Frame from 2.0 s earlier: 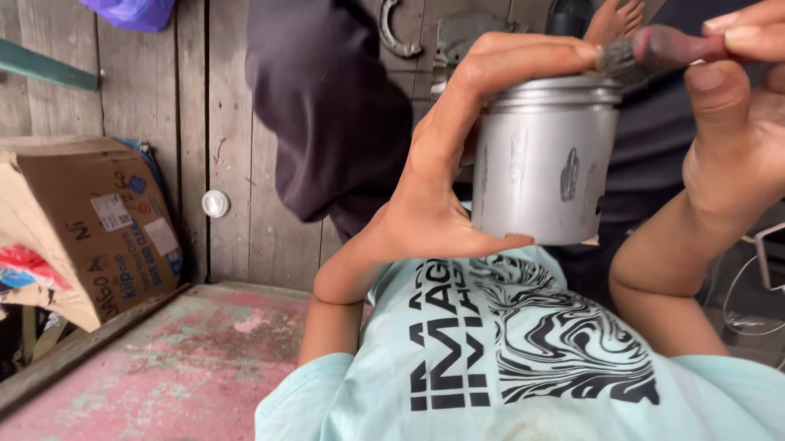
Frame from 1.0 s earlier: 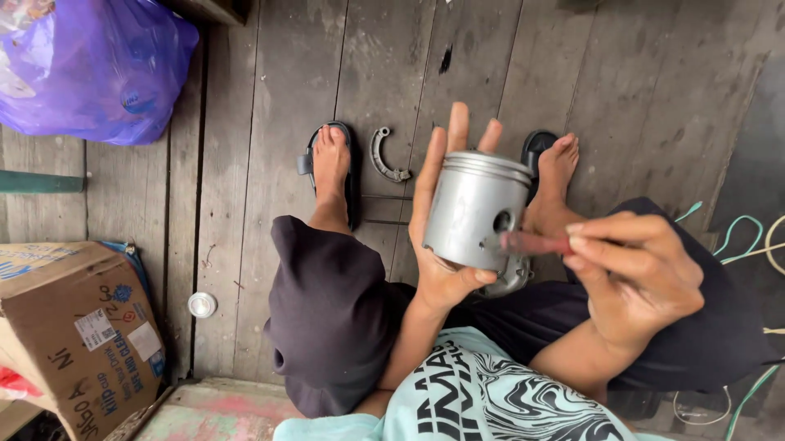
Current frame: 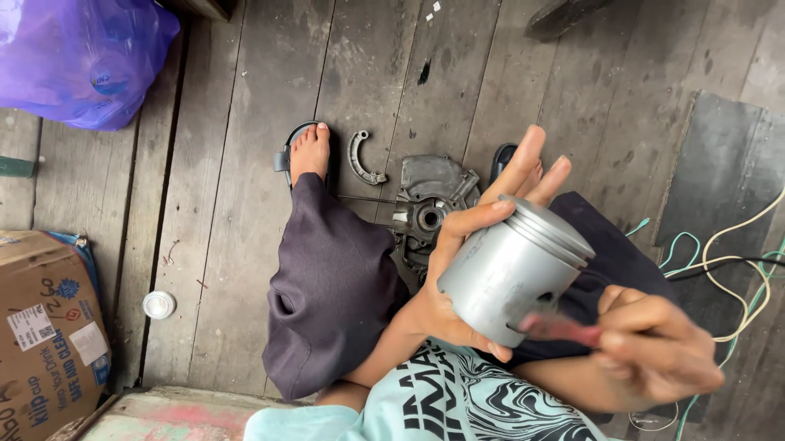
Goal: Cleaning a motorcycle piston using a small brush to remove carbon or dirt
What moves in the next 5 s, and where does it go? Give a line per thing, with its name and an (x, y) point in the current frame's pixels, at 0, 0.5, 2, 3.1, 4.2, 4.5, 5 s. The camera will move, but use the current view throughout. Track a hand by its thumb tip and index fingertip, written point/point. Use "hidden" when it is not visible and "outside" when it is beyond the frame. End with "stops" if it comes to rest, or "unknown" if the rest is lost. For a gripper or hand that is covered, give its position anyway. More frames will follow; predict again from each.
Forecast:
silver motorcycle piston: (513, 272) (519, 282) (530, 289) (559, 271) (565, 252) (554, 249) (549, 249)
small red brush: (577, 332) (639, 293) (584, 322) (642, 236) (607, 236) (592, 267) (588, 283)
left hand: (521, 357)/(516, 216) (531, 364)/(524, 226) (536, 383)/(536, 228) (595, 344)/(587, 225) (591, 297)/(602, 214) (582, 292)/(595, 215) (580, 297)/(592, 222)
right hand: (609, 355)/(608, 346) (660, 336)/(661, 322) (619, 329)/(617, 327) (676, 245)/(681, 233) (627, 243)/(657, 231) (613, 267)/(651, 251) (602, 280)/(641, 266)

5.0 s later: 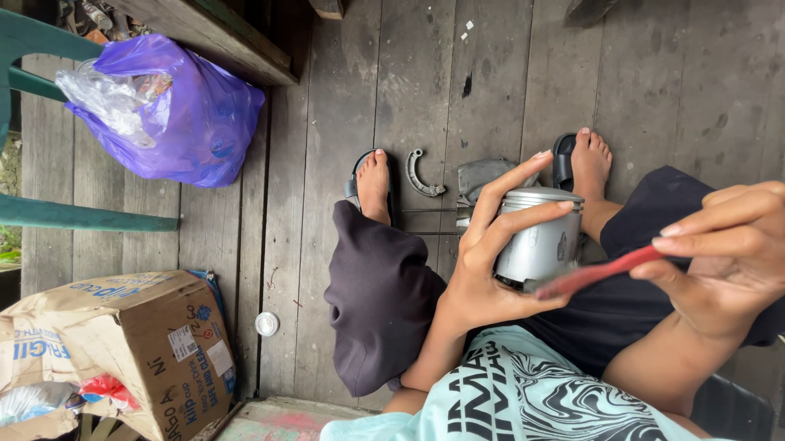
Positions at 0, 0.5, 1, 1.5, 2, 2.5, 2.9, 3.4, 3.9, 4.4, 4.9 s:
silver motorcycle piston: (538, 238) (537, 226) (509, 226) (536, 231) (521, 227) (548, 247) (557, 241) (552, 247) (554, 236) (539, 230) (532, 227)
small red brush: (613, 267) (611, 244) (624, 229) (588, 248) (638, 212) (631, 254) (672, 215) (655, 244) (637, 249) (627, 212) (597, 245)
left hand: (584, 282)/(568, 206) (579, 269)/(552, 182) (552, 262)/(528, 189) (578, 272)/(563, 196) (559, 265)/(542, 193) (589, 314)/(532, 191) (599, 312)/(548, 192) (583, 323)/(542, 195) (594, 300)/(549, 189) (587, 276)/(537, 186) (580, 274)/(530, 189)
right hand: (629, 263)/(671, 243) (626, 243)/(677, 228) (637, 231)/(687, 217) (603, 248)/(642, 226) (652, 209)/(701, 205) (649, 250)/(685, 224) (688, 217)/(721, 203) (672, 244)/(715, 226) (652, 245)/(700, 229) (638, 212)/(695, 203) (615, 243)/(651, 224)

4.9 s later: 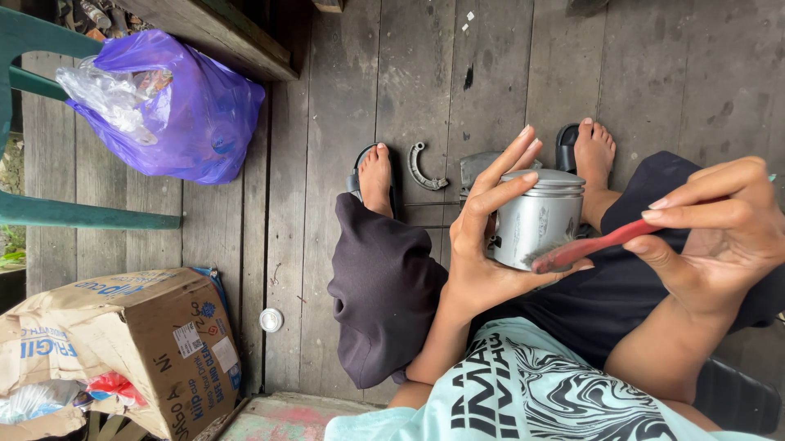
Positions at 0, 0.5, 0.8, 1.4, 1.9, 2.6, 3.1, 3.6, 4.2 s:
small red brush: (605, 240) (631, 209) (616, 232) (635, 204) (590, 248) (596, 236) (619, 218) (607, 203) (615, 203)
left hand: (588, 268)/(536, 181) (593, 267)/(545, 177) (584, 263)/(544, 177) (585, 263)/(552, 174) (577, 257)/(549, 173) (583, 253)/(555, 170) (577, 253)/(549, 168) (573, 252)/(549, 169) (590, 256)/(531, 165)
right hand: (623, 238)/(661, 218) (643, 213)/(694, 202) (632, 231)/(676, 214) (643, 210)/(688, 198) (609, 242)/(648, 221) (612, 233)/(659, 218) (624, 226)/(664, 206) (620, 211)/(658, 197) (631, 211)/(658, 199)

